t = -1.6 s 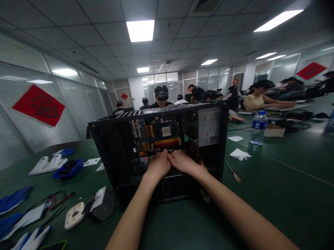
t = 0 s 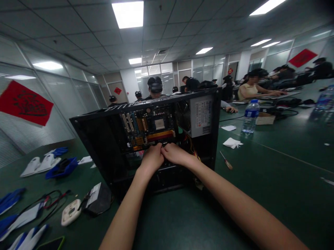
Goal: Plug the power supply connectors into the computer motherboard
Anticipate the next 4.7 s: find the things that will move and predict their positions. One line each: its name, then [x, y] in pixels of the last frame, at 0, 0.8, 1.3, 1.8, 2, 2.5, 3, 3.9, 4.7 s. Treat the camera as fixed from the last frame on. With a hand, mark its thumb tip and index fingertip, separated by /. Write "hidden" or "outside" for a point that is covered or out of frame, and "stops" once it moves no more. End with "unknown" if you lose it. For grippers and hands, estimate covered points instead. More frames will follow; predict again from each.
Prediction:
black motherboard power connector with multicolored wire bundle: [162, 149] [162, 145] [162, 146] [163, 149] [163, 149] [163, 150] [163, 150] [168, 150] [159, 178]
left hand: [159, 152]/[163, 152] [160, 151]/[164, 150] [160, 153]/[165, 151] [160, 155]/[166, 152] [160, 155]/[166, 152] [160, 156]/[166, 155] [160, 157]/[166, 156] [167, 149]/[168, 151] [161, 189]/[164, 170]
right hand: [161, 148]/[162, 155] [160, 146]/[163, 155] [161, 147]/[163, 154] [162, 149]/[161, 155] [162, 150]/[161, 155] [162, 152]/[161, 157] [162, 153]/[163, 157] [168, 152]/[164, 155] [161, 166]/[161, 169]

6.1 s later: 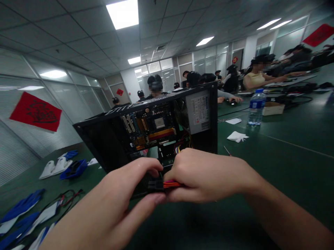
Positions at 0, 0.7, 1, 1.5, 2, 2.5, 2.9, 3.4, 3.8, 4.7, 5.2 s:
black motherboard power connector with multicolored wire bundle: [160, 185] [175, 170] [173, 144] [174, 133] [172, 133] [170, 136] [168, 135] [172, 134] [172, 132] [171, 135] [171, 126]
left hand: [158, 197]/[161, 179] [172, 180]/[168, 184] [167, 155]/[163, 151] [170, 146]/[166, 137] [172, 143]/[164, 128] [172, 148]/[167, 129] [169, 147]/[166, 127] [169, 146]/[167, 126] [168, 145]/[166, 126] [168, 146]/[164, 125] [165, 141]/[163, 132]
right hand: [164, 201]/[173, 198] [166, 199]/[183, 190] [161, 163]/[186, 167] [168, 141]/[176, 148] [168, 136]/[172, 142] [165, 140]/[167, 146] [163, 139]/[164, 143] [166, 137]/[161, 136] [166, 135]/[161, 134] [166, 141]/[160, 132] [165, 131]/[163, 117]

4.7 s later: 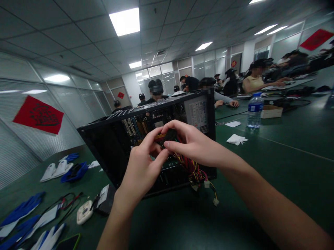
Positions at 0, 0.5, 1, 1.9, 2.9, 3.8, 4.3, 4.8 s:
black motherboard power connector with multicolored wire bundle: [170, 138] [170, 130] [168, 130] [166, 131] [171, 125] [164, 138] [165, 147] [165, 148]
left hand: [167, 149]/[164, 129] [165, 145]/[163, 136] [161, 142]/[160, 132] [159, 142]/[159, 133] [168, 142]/[166, 136] [161, 146]/[162, 153] [161, 152]/[161, 158] [162, 151]/[161, 156]
right hand: [166, 144]/[160, 135] [165, 135]/[163, 121] [162, 135]/[158, 121] [161, 134]/[158, 119] [166, 127]/[165, 113] [163, 137]/[158, 133] [167, 143]/[164, 137] [166, 144]/[164, 140]

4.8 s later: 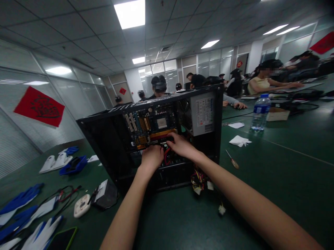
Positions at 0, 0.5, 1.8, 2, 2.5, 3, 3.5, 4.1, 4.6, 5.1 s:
left hand: [162, 149]/[161, 153] [162, 148]/[161, 153] [163, 149]/[162, 153] [164, 148]/[163, 153] [163, 148]/[163, 152] [164, 148]/[163, 153] [163, 148]/[163, 153] [163, 148]/[163, 153] [164, 147]/[162, 151] [169, 148]/[164, 154]
right hand: [167, 142]/[165, 137] [166, 142]/[165, 136] [163, 143]/[163, 147] [165, 144]/[163, 147] [165, 145]/[164, 147] [165, 144]/[163, 147] [168, 144]/[165, 147] [170, 140]/[169, 148] [172, 145]/[172, 147] [173, 146]/[173, 147]

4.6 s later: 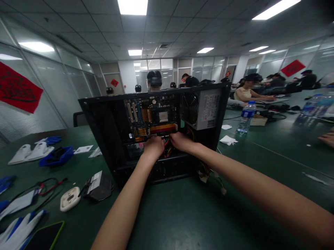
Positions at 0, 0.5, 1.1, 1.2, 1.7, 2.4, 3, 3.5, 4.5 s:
left hand: [164, 140]/[161, 144] [169, 142]/[163, 147] [168, 145]/[162, 147] [167, 146]/[162, 148] [166, 147]/[165, 150] [166, 146]/[166, 150] [166, 146]/[166, 151] [166, 148]/[167, 151] [168, 148]/[166, 153]
right hand: [171, 139]/[170, 142] [172, 140]/[171, 141] [167, 139]/[170, 145] [167, 140]/[170, 146] stops

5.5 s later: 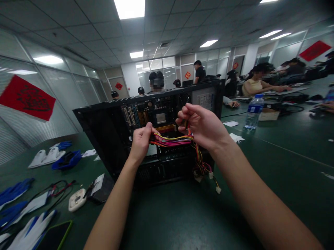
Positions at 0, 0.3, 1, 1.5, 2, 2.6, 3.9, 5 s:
black motherboard power connector with multicolored wire bundle: [153, 138] [149, 139] [165, 127] [170, 129] [174, 126] [174, 126] [163, 146] [164, 157]
left hand: [150, 123]/[157, 140] [127, 118]/[154, 137] [160, 132]/[162, 124] [166, 130]/[167, 120] [164, 128]/[164, 109] [181, 150]/[174, 116] [173, 168]/[169, 134] [175, 166]/[164, 154]
right hand: [185, 104]/[184, 116] [172, 118]/[172, 129] [167, 139]/[170, 148] [170, 136]/[172, 151] [162, 132]/[171, 148] [165, 123]/[172, 147] [156, 127]/[166, 160] [152, 138]/[171, 165]

